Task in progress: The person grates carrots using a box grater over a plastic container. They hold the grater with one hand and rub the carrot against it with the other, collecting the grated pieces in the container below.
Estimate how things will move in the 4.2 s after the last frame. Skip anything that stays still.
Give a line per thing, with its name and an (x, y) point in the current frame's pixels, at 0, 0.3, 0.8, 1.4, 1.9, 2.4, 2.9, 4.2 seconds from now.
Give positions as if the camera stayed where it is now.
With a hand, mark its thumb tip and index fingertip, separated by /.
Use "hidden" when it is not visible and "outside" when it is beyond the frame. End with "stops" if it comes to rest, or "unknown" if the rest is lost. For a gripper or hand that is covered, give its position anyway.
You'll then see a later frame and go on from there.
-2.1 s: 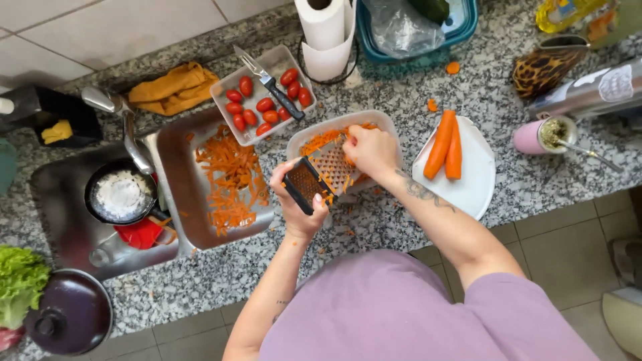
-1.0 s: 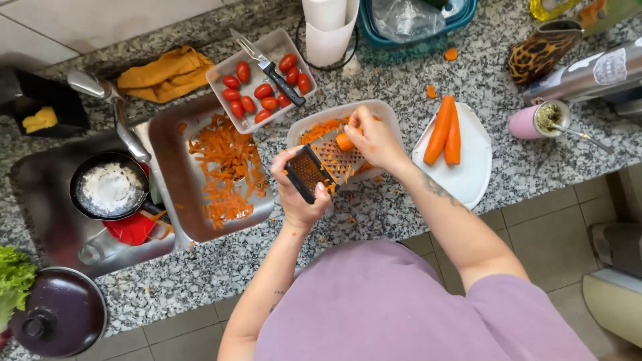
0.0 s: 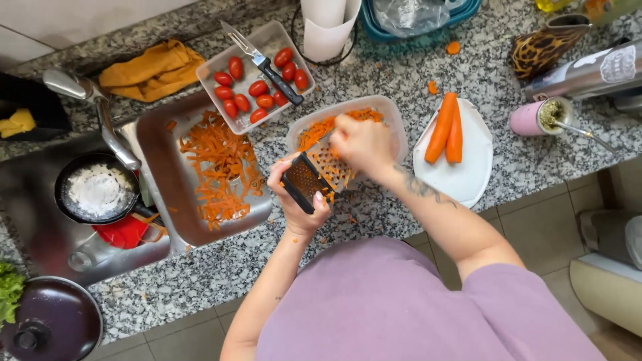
right hand: (335, 134)/(346, 136) (337, 129)/(348, 133) (328, 142)/(336, 143) (340, 128)/(353, 126) (322, 143)/(328, 134) (333, 136)/(340, 121) (340, 133)/(347, 117) (338, 131)/(346, 127)

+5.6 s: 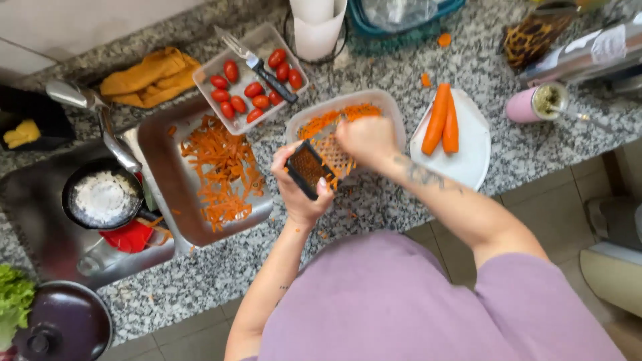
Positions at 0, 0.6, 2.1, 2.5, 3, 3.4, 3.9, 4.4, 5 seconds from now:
metal box grater with black handle: (317, 164) (319, 165) (339, 154) (355, 148) (282, 166) (280, 167) (326, 153) (340, 148) (340, 137)
short carrot stub: hidden hidden (414, 129) (472, 137) stops
left hand: (325, 182)/(293, 154) (325, 184)/(295, 154) (339, 175)/(307, 142) (353, 171)/(321, 120) (277, 190)/(230, 147) (266, 190)/(226, 148) (326, 180)/(288, 144) (348, 166)/(317, 125) (338, 159)/(308, 117)
right hand: (341, 129)/(353, 142) (347, 123)/(357, 137) (415, 130)/(418, 119) (475, 136)/(472, 131) (324, 168)/(322, 155) (367, 147)/(356, 132) (372, 156)/(352, 131) (365, 133)/(345, 109) (394, 137)/(383, 122)

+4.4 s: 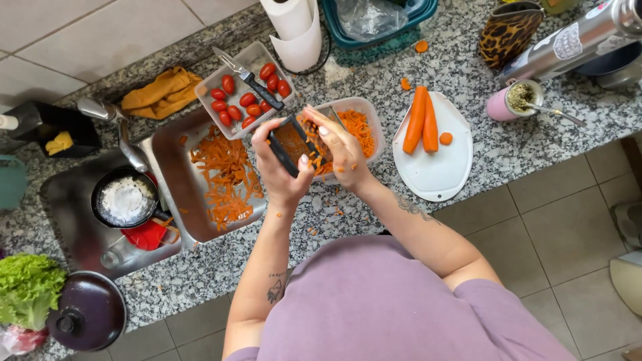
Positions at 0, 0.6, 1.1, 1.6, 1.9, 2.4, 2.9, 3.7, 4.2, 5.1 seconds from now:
metal box grater with black handle: (298, 143) (297, 134) (300, 140) (294, 140) (295, 116) (289, 104) (303, 101) (231, 112) (221, 118) (285, 120)
left hand: (306, 159)/(277, 123) (298, 153)/(267, 117) (305, 154)/(277, 114) (303, 150)/(273, 110) (296, 135)/(240, 73) (273, 104)/(288, 112) (294, 102)/(294, 116) (232, 130)/(223, 129) (224, 140)/(215, 138) (293, 155)/(261, 115)
right hand: (321, 129)/(305, 110) (351, 133)/(345, 121) (348, 135)/(326, 102) (328, 172)/(311, 111) (308, 148)/(324, 98) (359, 99)/(365, 81) (309, 138)/(297, 129) (330, 158)/(320, 147) (356, 139)/(341, 125) (344, 145)/(343, 115)

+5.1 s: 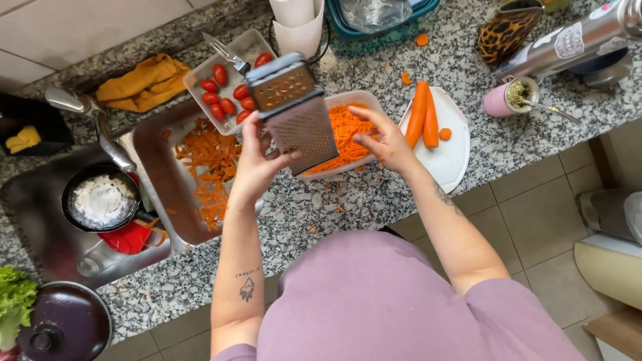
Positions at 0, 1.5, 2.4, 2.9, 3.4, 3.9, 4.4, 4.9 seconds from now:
metal box grater with black handle: (294, 115) (282, 148) (299, 153) (316, 158) (319, 160) (315, 157) (310, 153) (306, 151)
whole peeled carrot: (430, 120) (430, 120) (430, 120) (430, 120) (436, 111) (380, 120) (340, 120) (331, 129)
left hand: (303, 153)/(267, 110) (287, 179)/(238, 155) (303, 184)/(266, 159) (322, 189)/(294, 165) (327, 192)/(298, 161) (326, 184)/(294, 166) (323, 181)/(292, 165) (321, 179)/(291, 167)
right hand: (351, 141)/(351, 110) (369, 135)/(364, 121) (399, 121)/(408, 106) (439, 134)/(446, 125) (431, 131)/(445, 116) (395, 106)/(406, 96) (329, 132)/(333, 115) (321, 141)/(329, 120)

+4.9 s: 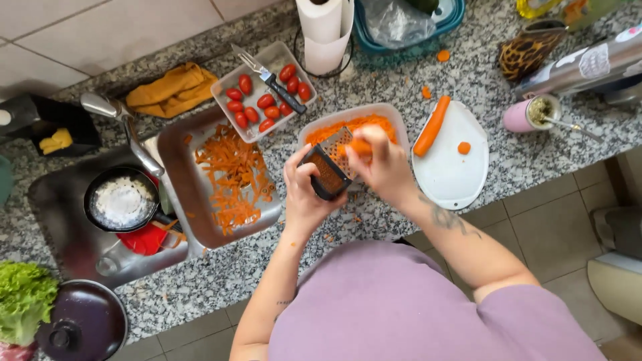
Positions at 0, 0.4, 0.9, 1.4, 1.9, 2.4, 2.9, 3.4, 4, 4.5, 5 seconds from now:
metal box grater with black handle: (331, 165) (332, 171) (330, 171) (330, 172) (338, 170) (335, 171) (330, 174) (332, 171) (331, 178) (325, 182) (337, 172)
whole peeled carrot: (360, 146) (359, 142) (355, 142) (360, 161) (378, 144) (368, 153) (365, 162) (365, 141) (356, 150) (356, 173) (370, 138)
right hand: (347, 157)/(357, 137) (344, 145)/(353, 128) (338, 151)/(350, 133) (345, 161)/(356, 142) (365, 146)/(368, 116) (363, 136)/(375, 139) (353, 145)/(362, 148) (354, 138)/(361, 139) (349, 138)/(357, 139) (346, 157)/(354, 157) (355, 137)/(363, 121)

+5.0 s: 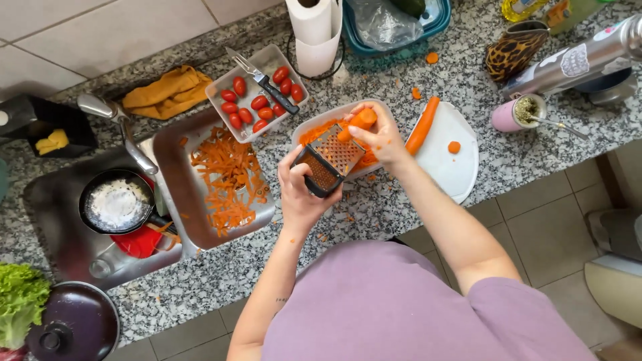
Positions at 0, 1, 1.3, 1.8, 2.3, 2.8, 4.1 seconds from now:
metal box grater with black handle: (329, 162) (323, 161) (322, 164) (318, 159) (315, 170) (322, 165) (324, 154)
whole peeled carrot: (358, 123) (349, 128) (349, 132) (347, 126) (340, 144) (347, 134) (350, 127)
right hand: (347, 129)/(355, 113) (335, 115)/(345, 130) (333, 117)/(342, 132) (331, 113)/(341, 129) (321, 120)/(333, 136) (338, 107)/(344, 118) (337, 134)/(344, 130)

